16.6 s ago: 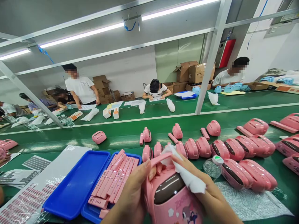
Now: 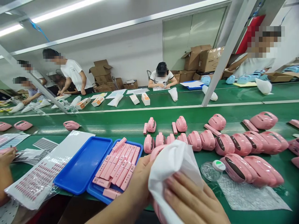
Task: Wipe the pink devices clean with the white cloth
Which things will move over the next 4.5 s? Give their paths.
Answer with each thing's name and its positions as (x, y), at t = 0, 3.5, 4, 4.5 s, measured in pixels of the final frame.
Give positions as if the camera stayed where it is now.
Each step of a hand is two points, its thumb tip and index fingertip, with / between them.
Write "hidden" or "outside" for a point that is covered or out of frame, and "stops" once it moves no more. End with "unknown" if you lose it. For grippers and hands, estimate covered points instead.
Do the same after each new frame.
white cloth: (174, 171) hidden (166, 150) (167, 160)
pink device with handle: (161, 177) (127, 126) stops
slim pink bar: hidden (121, 145) (151, 161) (160, 179)
left hand: (163, 155)/(174, 153) (124, 142)/(123, 142) (148, 150)/(154, 147) (162, 156)/(169, 155)

